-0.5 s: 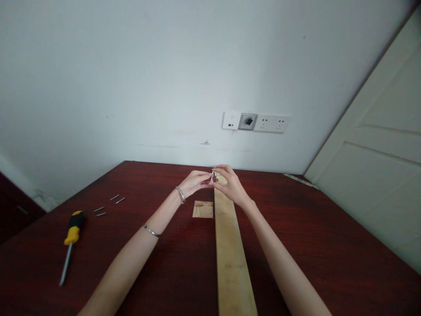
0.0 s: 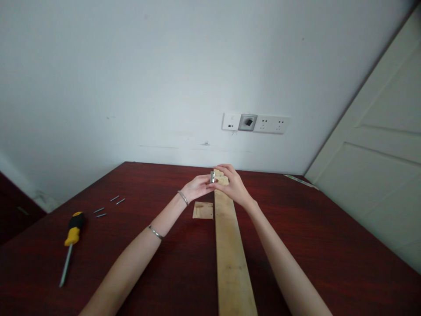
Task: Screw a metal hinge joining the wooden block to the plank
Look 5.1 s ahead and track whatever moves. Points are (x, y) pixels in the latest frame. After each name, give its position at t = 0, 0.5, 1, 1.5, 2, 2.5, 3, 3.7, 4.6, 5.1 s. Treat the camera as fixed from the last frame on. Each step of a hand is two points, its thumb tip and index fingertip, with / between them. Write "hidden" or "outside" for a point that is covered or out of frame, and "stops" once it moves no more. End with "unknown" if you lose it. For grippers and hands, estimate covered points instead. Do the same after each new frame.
small metal hinge: (213, 177) (212, 179) (213, 177) (216, 179) (215, 181) (215, 181) (214, 182) (213, 183) (212, 189) (214, 207)
left hand: (213, 177)/(214, 177) (214, 180)/(214, 178) (213, 176)/(213, 176) (214, 186)/(217, 171) (217, 189)/(222, 172) (216, 189)/(220, 175) (215, 189)/(220, 179) (213, 189)/(217, 180) (210, 195)/(213, 188) (213, 215)/(214, 204)
right hand: (213, 184)/(213, 168) (217, 183)/(215, 171) (215, 177)/(215, 178) (219, 176)/(217, 179) (217, 178)/(216, 181) (218, 177)/(218, 180) (219, 180)/(217, 174) (215, 190)/(213, 179) (214, 195)/(213, 187) (217, 214)/(216, 204)

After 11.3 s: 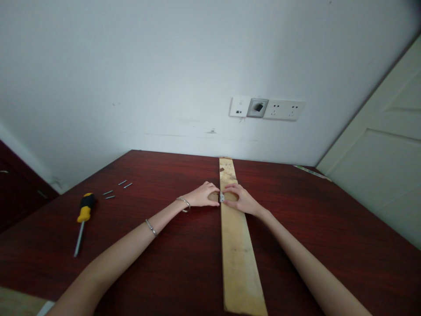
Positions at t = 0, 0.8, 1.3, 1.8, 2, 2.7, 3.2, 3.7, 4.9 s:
left hand: (219, 207)/(221, 194) (220, 205)/(221, 196) (219, 204)/(220, 196) (218, 203)/(223, 188) (217, 204)/(224, 183) (212, 194)/(224, 183) (220, 203)/(220, 194) (221, 205)/(220, 198) (217, 205)/(225, 186)

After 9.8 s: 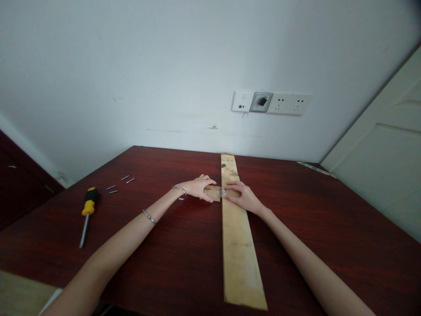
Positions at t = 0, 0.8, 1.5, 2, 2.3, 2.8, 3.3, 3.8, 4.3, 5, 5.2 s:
metal screw: (130, 180) (130, 180) (130, 180) (130, 180) (130, 180) (130, 180) (130, 180) (130, 180) (129, 181) (160, 159) (169, 153)
left hand: (212, 204)/(217, 185) (211, 203)/(217, 185) (210, 203)/(217, 185) (210, 203)/(217, 184) (210, 203)/(217, 184) (210, 203)/(217, 184) (214, 179)/(217, 170) (162, 167)/(164, 167) (127, 183)/(125, 182) unknown
right hand: (225, 197)/(224, 189) (225, 197)/(224, 189) (225, 198)/(224, 189) (229, 195)/(225, 187) (226, 197)/(224, 188) (226, 197)/(224, 189) (229, 192)/(225, 186) (230, 190)/(226, 187) (230, 190)/(226, 188) (232, 186)/(228, 184) (231, 186)/(228, 184)

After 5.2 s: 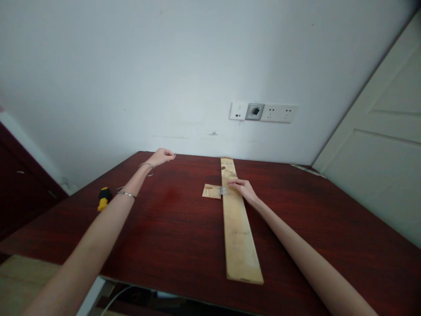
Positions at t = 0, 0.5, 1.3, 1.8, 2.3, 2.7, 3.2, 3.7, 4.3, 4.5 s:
metal screw: (175, 155) (215, 171) (223, 176) (224, 181) (225, 187) stops
left hand: (174, 160)/(174, 161) (215, 174)/(214, 174) (222, 179)/(222, 180) (222, 185)/(223, 184) (213, 177)/(215, 177) (213, 177)/(214, 178) (212, 178)/(213, 179) (210, 171)/(212, 170) (136, 179)/(137, 179) (132, 183)/(132, 182)
right hand: (231, 185)/(228, 183) (228, 180)/(226, 179) (225, 177)/(223, 177) (223, 182)/(224, 183) (226, 184)/(225, 184) (225, 186)/(224, 186) (224, 188)/(224, 184) (234, 179)/(230, 180) (232, 182)/(229, 183) (232, 182)/(229, 184)

